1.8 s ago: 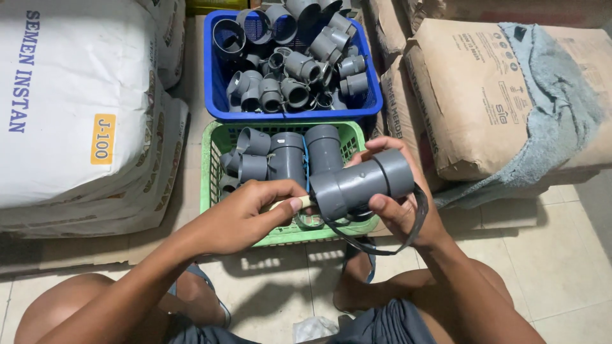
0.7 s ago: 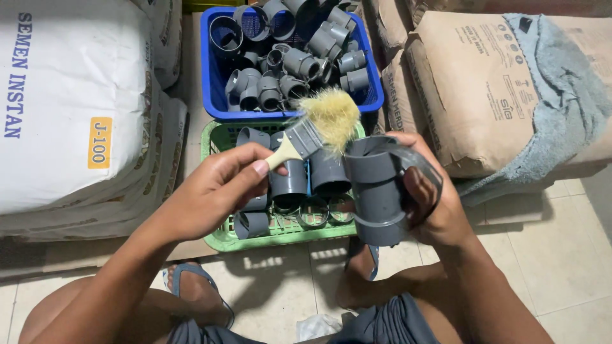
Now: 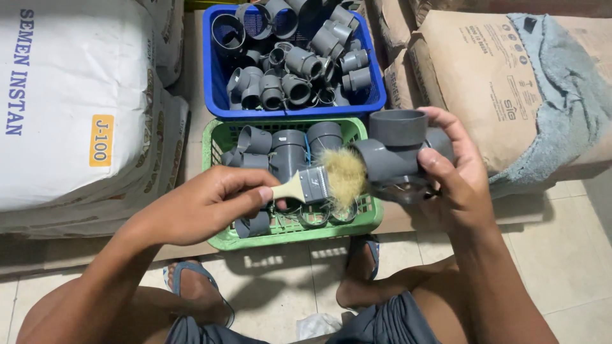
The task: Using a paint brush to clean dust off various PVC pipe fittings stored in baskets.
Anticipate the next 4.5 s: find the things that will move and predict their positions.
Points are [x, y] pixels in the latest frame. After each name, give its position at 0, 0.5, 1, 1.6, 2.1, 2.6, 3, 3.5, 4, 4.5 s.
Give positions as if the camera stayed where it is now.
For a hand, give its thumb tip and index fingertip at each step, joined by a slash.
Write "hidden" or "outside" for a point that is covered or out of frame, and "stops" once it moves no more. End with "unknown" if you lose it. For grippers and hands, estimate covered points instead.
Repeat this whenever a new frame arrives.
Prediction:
paint brush with cream and red handle: [287, 189] [301, 200] [310, 198] [276, 148] [279, 165] [289, 171] [298, 192] [318, 185] [301, 150] [313, 141]
grey PVC tee fitting with black strap: [402, 155] [364, 176] [415, 148] [371, 170] [399, 158] [410, 155] [374, 173] [394, 137] [343, 213] [286, 189]
left hand: [273, 191]/[286, 211] [291, 202]/[291, 220] [297, 201]/[307, 219] [259, 156]/[277, 172] [261, 172]/[280, 188] [274, 180]/[290, 189] [285, 194]/[298, 210] [304, 191]/[315, 210] [281, 167]/[304, 157] [282, 169]/[296, 164]
right hand: [424, 154]/[425, 112] [369, 192]/[390, 125] [441, 147]/[437, 105] [374, 193]/[373, 150] [409, 173]/[423, 134] [416, 164]/[439, 122] [381, 185]/[409, 101] [408, 153]/[436, 110] [344, 223]/[347, 156] [336, 210]/[317, 156]

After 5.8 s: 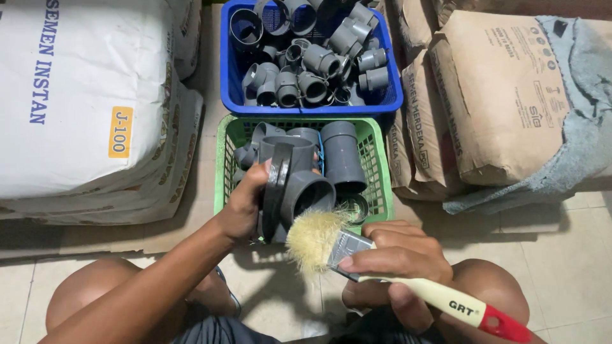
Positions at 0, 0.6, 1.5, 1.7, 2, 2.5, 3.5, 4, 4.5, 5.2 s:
paint brush with cream and red handle: [392, 274] [366, 256] [358, 212] [365, 208] [373, 202] [377, 212] [377, 204] [411, 206] [353, 194] [359, 158]
grey PVC tee fitting with black strap: [295, 186] [287, 184] [299, 210] [317, 231] [322, 224] [300, 179] [293, 149] [286, 132] [312, 122] [295, 108]
left hand: [275, 162]/[314, 164] [271, 167]/[309, 162] [309, 260]/[302, 171] [320, 231]/[329, 208] [334, 219]/[342, 217] [302, 167]/[309, 146] [285, 143]/[289, 124] [268, 116]/[268, 115] [313, 95]/[310, 119] [287, 98]/[290, 103]
right hand: [395, 284]/[344, 267] [357, 283]/[353, 255] [376, 203]/[356, 213] [381, 187]/[361, 206] [382, 175]/[365, 203] [388, 216]/[373, 208] [378, 219]/[370, 202] [427, 212]/[407, 205] [345, 202]/[337, 190] [392, 166]/[363, 145]

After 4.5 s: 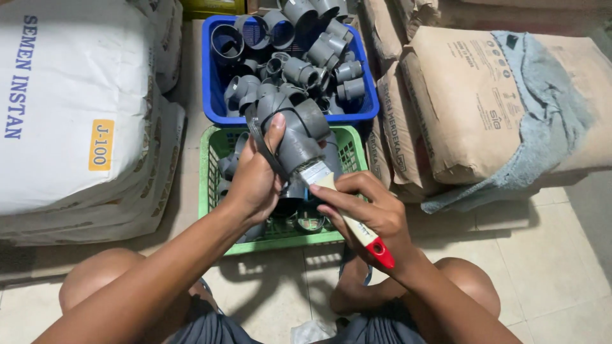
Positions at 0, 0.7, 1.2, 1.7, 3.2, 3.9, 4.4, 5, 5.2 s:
paint brush with cream and red handle: [330, 193] [334, 160] [354, 158] [343, 180] [332, 168] [336, 174] [319, 181] [317, 168] [320, 169]
grey PVC tee fitting with black strap: [290, 129] [274, 117] [287, 152] [291, 160] [257, 144] [256, 139] [266, 153] [252, 135] [252, 136]
left hand: [289, 103]/[288, 127] [266, 107]/[269, 112] [288, 170]/[278, 127] [265, 137]/[285, 139] [263, 135]/[266, 124] [280, 152]/[256, 114] [275, 140]/[280, 160] [271, 143]/[259, 108] [277, 154]/[250, 106]
right hand: [323, 201]/[314, 190] [364, 166]/[337, 148] [396, 152]/[375, 152] [377, 188]/[360, 178] [369, 184]/[344, 173] [410, 168]/[334, 169] [348, 210]/[333, 169] [353, 183]/[324, 186] [350, 186]/[335, 185]

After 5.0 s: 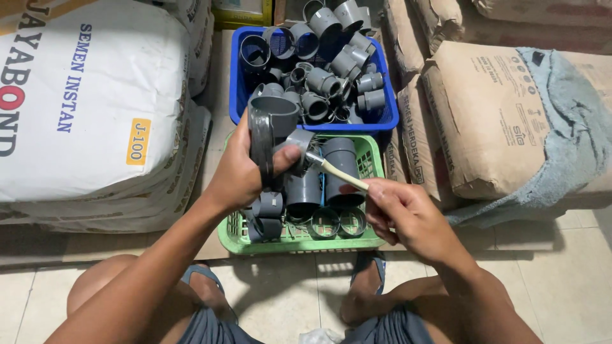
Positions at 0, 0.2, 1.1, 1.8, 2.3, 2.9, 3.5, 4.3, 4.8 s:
paint brush with cream and red handle: [338, 173] [340, 175] [345, 177] [350, 179] [419, 174] [375, 199] [391, 159] [383, 186] [345, 176]
grey PVC tee fitting with black strap: [279, 139] [280, 140] [288, 155] [298, 159] [299, 162] [311, 178] [305, 167] [283, 145] [282, 121]
left hand: [297, 147]/[287, 114] [302, 157]/[279, 111] [304, 149]/[297, 134] [310, 155]/[303, 139] [323, 174]/[309, 142] [308, 200]/[334, 164] [305, 155]/[315, 165] [249, 123]/[297, 136] [248, 114]/[286, 108]
right hand: [372, 190]/[343, 191] [369, 193]/[354, 191] [370, 189]/[362, 181] [369, 193]/[367, 185] [500, 172]/[471, 172] [417, 209]/[398, 192] [459, 192]/[435, 177] [459, 182]/[432, 185] [389, 217]/[376, 202]

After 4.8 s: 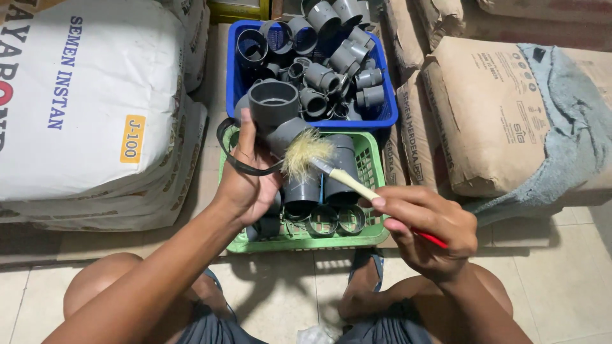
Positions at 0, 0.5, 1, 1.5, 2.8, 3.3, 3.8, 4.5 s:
paint brush with cream and red handle: [346, 179] [352, 178] [370, 163] [399, 165] [341, 180] [343, 179] [343, 176] [353, 175]
grey PVC tee fitting with black strap: [280, 120] [299, 134] [283, 118] [290, 141] [285, 145] [293, 149] [291, 146] [299, 150]
left hand: [246, 113]/[284, 107] [291, 145]/[302, 123] [259, 118]/[278, 104] [284, 131]/[302, 121] [310, 172]/[300, 135] [316, 179]/[308, 154] [314, 176]/[304, 148] [324, 176]/[309, 142]
right hand: [392, 221]/[378, 205] [371, 190]/[355, 168] [439, 173]/[408, 166] [491, 184]/[449, 181] [372, 210]/[357, 198] [378, 203]/[379, 187] [364, 201]/[381, 172] [383, 198]/[391, 181]

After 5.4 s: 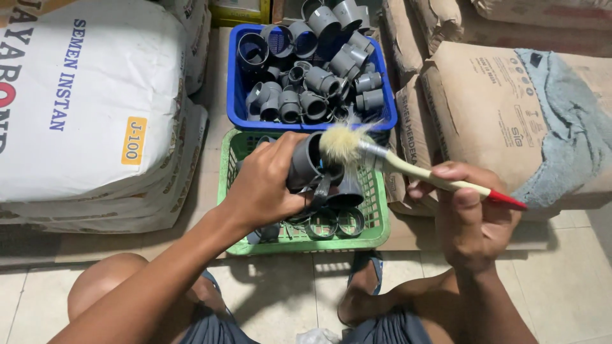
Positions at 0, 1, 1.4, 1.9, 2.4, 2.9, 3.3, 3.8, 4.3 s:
paint brush with cream and red handle: [404, 166] [432, 149] [418, 166] [416, 172] [398, 173] [409, 157] [409, 147] [396, 156] [351, 160]
grey PVC tee fitting with black strap: [310, 166] [306, 143] [295, 143] [304, 156] [302, 145] [290, 144] [299, 147] [324, 167] [351, 206]
left hand: [308, 192]/[311, 139] [327, 166]/[310, 130] [288, 122]/[306, 137] [298, 140]/[304, 120] [293, 129]/[311, 132] [262, 113]/[314, 165] [274, 121]/[316, 154] [321, 171]/[325, 153] [350, 215]/[353, 202]
right hand: [463, 191]/[442, 176] [489, 177]/[469, 162] [485, 180]/[462, 173] [485, 181]/[459, 174] [460, 202]/[435, 182] [470, 175]/[445, 162] [462, 171]/[440, 155] [435, 158]/[419, 153] [408, 165]/[366, 149]

